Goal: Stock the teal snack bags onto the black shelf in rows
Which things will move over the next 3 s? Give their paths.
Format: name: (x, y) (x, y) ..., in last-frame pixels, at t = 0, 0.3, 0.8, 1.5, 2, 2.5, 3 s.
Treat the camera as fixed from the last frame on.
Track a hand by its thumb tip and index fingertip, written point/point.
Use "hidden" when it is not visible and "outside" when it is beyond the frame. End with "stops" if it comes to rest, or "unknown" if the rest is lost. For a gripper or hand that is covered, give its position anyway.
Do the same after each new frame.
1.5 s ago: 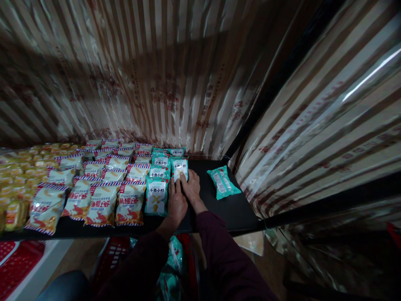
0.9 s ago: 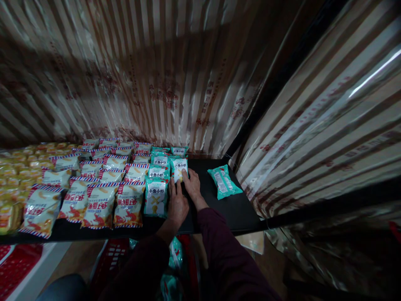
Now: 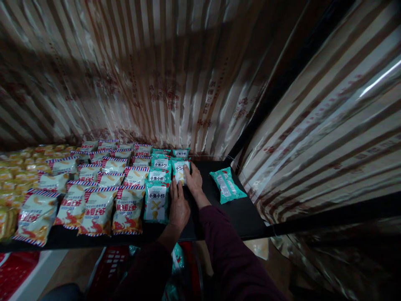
left hand: (181, 200)/(181, 182) (181, 199)/(180, 181) (180, 199)/(178, 180) (181, 200)/(180, 181) (182, 201)/(180, 182) (187, 202)/(186, 188) (180, 242)/(182, 226)
right hand: (186, 166)/(188, 163) (184, 164)/(187, 160) (182, 162)/(182, 161) (182, 165)/(182, 163) (187, 170)/(190, 166) (189, 195)/(192, 186) (179, 244)/(176, 228)

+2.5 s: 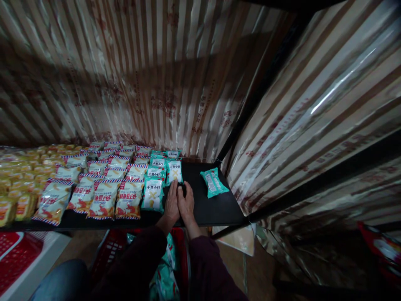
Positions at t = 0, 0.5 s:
left hand: (180, 194)/(179, 183) (172, 227)/(175, 215)
right hand: (181, 187)/(184, 182) (171, 224)/(169, 214)

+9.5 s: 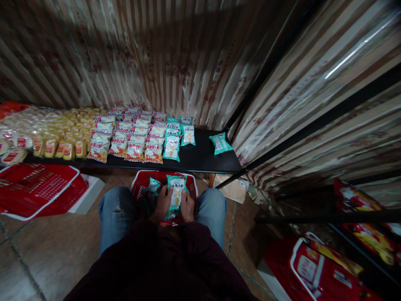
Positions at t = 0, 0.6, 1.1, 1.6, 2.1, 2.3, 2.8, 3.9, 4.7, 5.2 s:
teal snack bag: (176, 192) (183, 183) (191, 168) (193, 155) (193, 153) (193, 151) (192, 146) stops
left hand: (172, 187)/(172, 188) (176, 178)/(178, 179) (182, 169)/(181, 164) (187, 164)/(185, 157) (187, 162)/(186, 154) (188, 161)/(186, 153) (189, 160)/(189, 151) (189, 161)/(189, 150) (173, 162)/(176, 154) (161, 161)/(163, 152)
right hand: (184, 191)/(178, 196) (190, 183)/(183, 187) (198, 168)/(192, 172) (200, 155)/(194, 161) (199, 154)/(197, 158) (199, 152)/(197, 157) (198, 148)/(197, 152) (195, 142)/(196, 142) (181, 157)/(179, 151) (169, 159)/(166, 152)

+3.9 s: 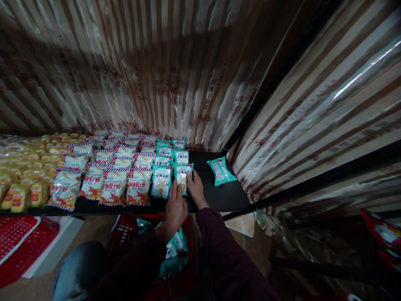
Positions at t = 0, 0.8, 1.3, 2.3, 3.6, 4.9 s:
left hand: (181, 200)/(182, 185) (161, 206)/(164, 193) (144, 205)/(148, 191) (138, 199)/(142, 187) (122, 191)/(116, 178) (123, 186)/(118, 172)
right hand: (189, 173)/(190, 170) (170, 198)/(168, 189) (155, 202)/(151, 191) (143, 202)/(140, 190) (130, 194)/(126, 188) (129, 165)/(133, 154)

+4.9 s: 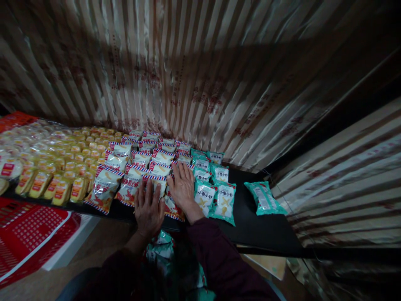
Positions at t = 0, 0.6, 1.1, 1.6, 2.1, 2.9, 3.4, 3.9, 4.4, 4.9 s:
left hand: (161, 199)/(161, 183) (163, 197)/(162, 184) (163, 196)/(162, 181) (162, 183)/(160, 169) (161, 181)/(158, 169) (159, 180)/(156, 169) (152, 179)/(149, 168) (152, 178)/(148, 169) (150, 178)/(147, 168) (147, 181)/(147, 172)
right hand: (169, 176)/(173, 164) (158, 163)/(161, 156) (159, 163)/(161, 155) (160, 156)/(162, 149) (160, 153)/(163, 147) (157, 154)/(160, 148) (144, 151)/(147, 145) (143, 152)/(146, 146) (144, 151)/(146, 144) (159, 192)/(162, 177)

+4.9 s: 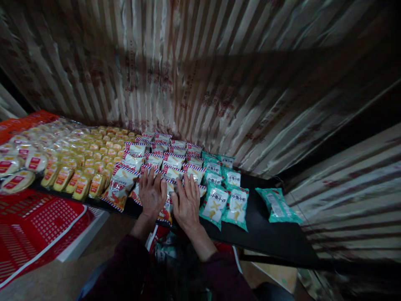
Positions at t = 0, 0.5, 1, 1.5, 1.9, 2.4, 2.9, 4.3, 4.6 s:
left hand: (163, 182)/(162, 173) (169, 190)/(167, 177) (172, 190)/(171, 176) (164, 191)/(165, 178) (157, 198)/(156, 183) (150, 195)/(149, 181) (127, 188)/(119, 176) (132, 181)/(123, 170) (132, 180)/(123, 170)
right hand: (174, 193)/(176, 178) (177, 200)/(180, 184) (182, 198)/(185, 184) (172, 205)/(174, 190) (169, 206)/(169, 191) (164, 208)/(169, 191) (134, 188)/(130, 173) (130, 152)/(133, 146) (132, 152)/(135, 147)

